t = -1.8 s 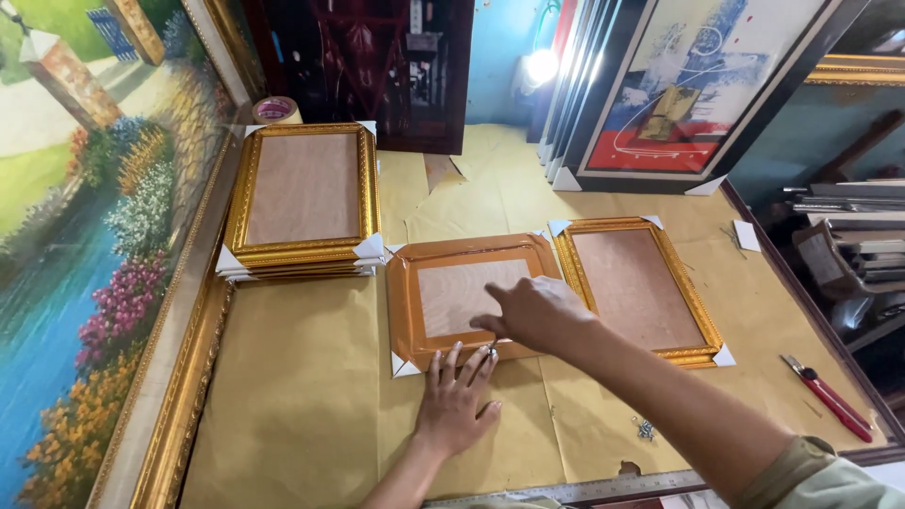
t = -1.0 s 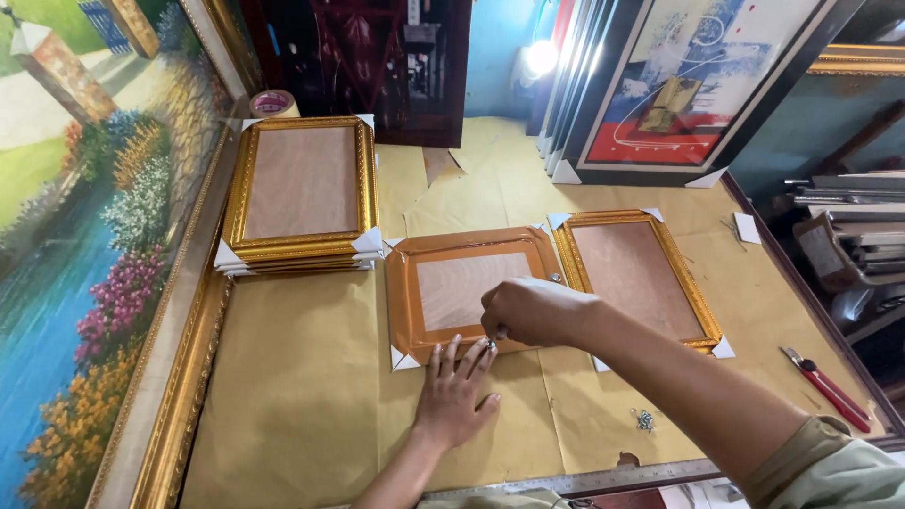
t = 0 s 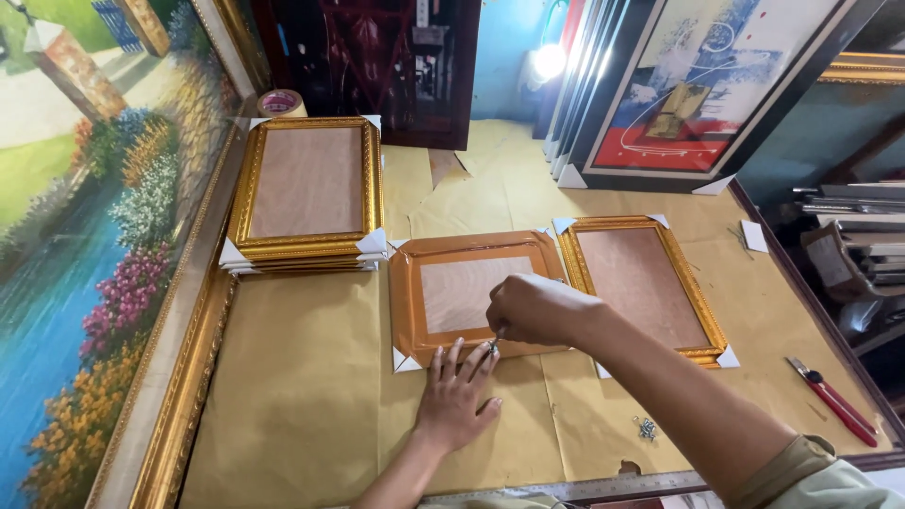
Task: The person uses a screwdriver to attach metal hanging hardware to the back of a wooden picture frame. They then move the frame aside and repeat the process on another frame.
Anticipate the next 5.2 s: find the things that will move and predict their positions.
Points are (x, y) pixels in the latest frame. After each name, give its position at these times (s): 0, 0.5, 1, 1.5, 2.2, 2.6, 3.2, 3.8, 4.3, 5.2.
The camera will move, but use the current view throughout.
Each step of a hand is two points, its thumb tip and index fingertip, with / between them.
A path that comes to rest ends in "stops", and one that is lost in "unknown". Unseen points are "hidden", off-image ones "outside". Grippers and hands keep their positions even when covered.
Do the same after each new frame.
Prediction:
right hand: (515, 324)/(516, 338) (468, 314)/(493, 266) (509, 326)/(504, 330) (510, 348)/(465, 262) (527, 317)/(504, 350) (467, 326)/(480, 244) (533, 306)/(509, 330) (503, 322)/(498, 291) (536, 301)/(515, 321) (497, 321)/(498, 303)

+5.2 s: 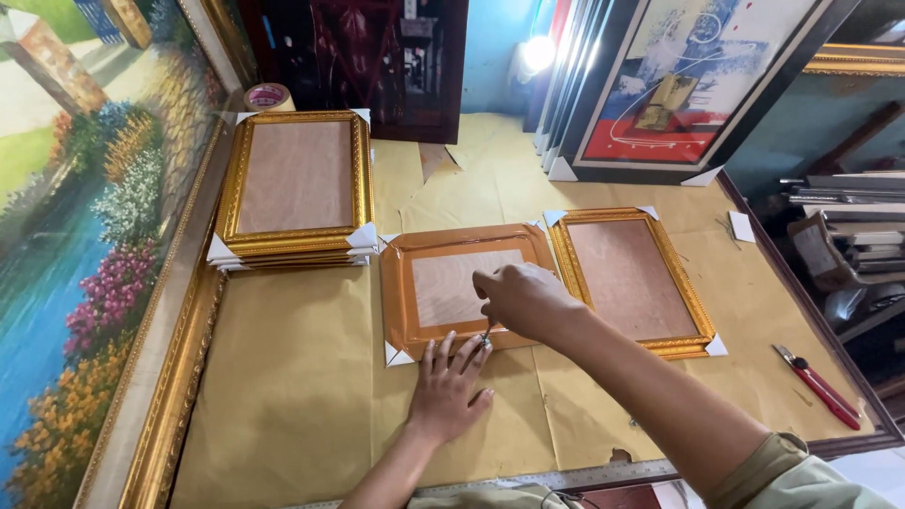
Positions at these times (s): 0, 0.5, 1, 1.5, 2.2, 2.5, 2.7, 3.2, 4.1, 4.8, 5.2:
right hand: (488, 313)/(489, 295) (498, 335)/(448, 280) (493, 303)/(509, 298) (514, 317)/(480, 327) (518, 314)/(504, 312) (522, 304)/(496, 324) (530, 307)/(471, 275) (490, 307)/(512, 308) (507, 313)/(501, 305) (477, 330)/(473, 242) (502, 318)/(509, 299)

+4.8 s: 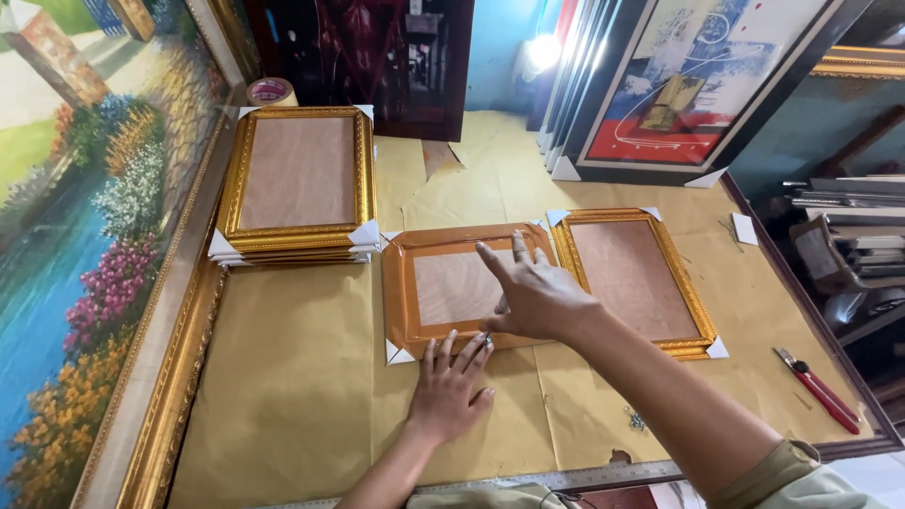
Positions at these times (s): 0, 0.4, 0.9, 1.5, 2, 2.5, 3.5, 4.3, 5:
right hand: (480, 330)/(478, 241) (506, 318)/(513, 299) (536, 295)/(491, 323) (497, 293)/(499, 272) (533, 295)/(487, 303) (512, 293)/(519, 279) (519, 308)/(520, 306) (465, 289)/(502, 317) (519, 296)/(488, 321)

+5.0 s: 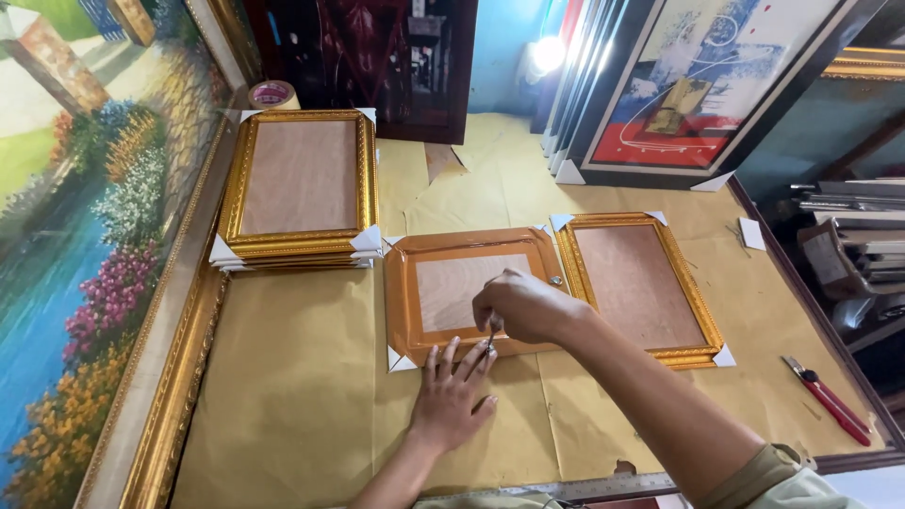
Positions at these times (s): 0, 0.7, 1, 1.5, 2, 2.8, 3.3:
right hand: (522, 307)/(490, 332) (486, 315)/(487, 301) (510, 314)/(489, 334) (484, 293)/(523, 319) (523, 316)/(494, 338) (496, 309)/(500, 297) (496, 332)/(487, 265)

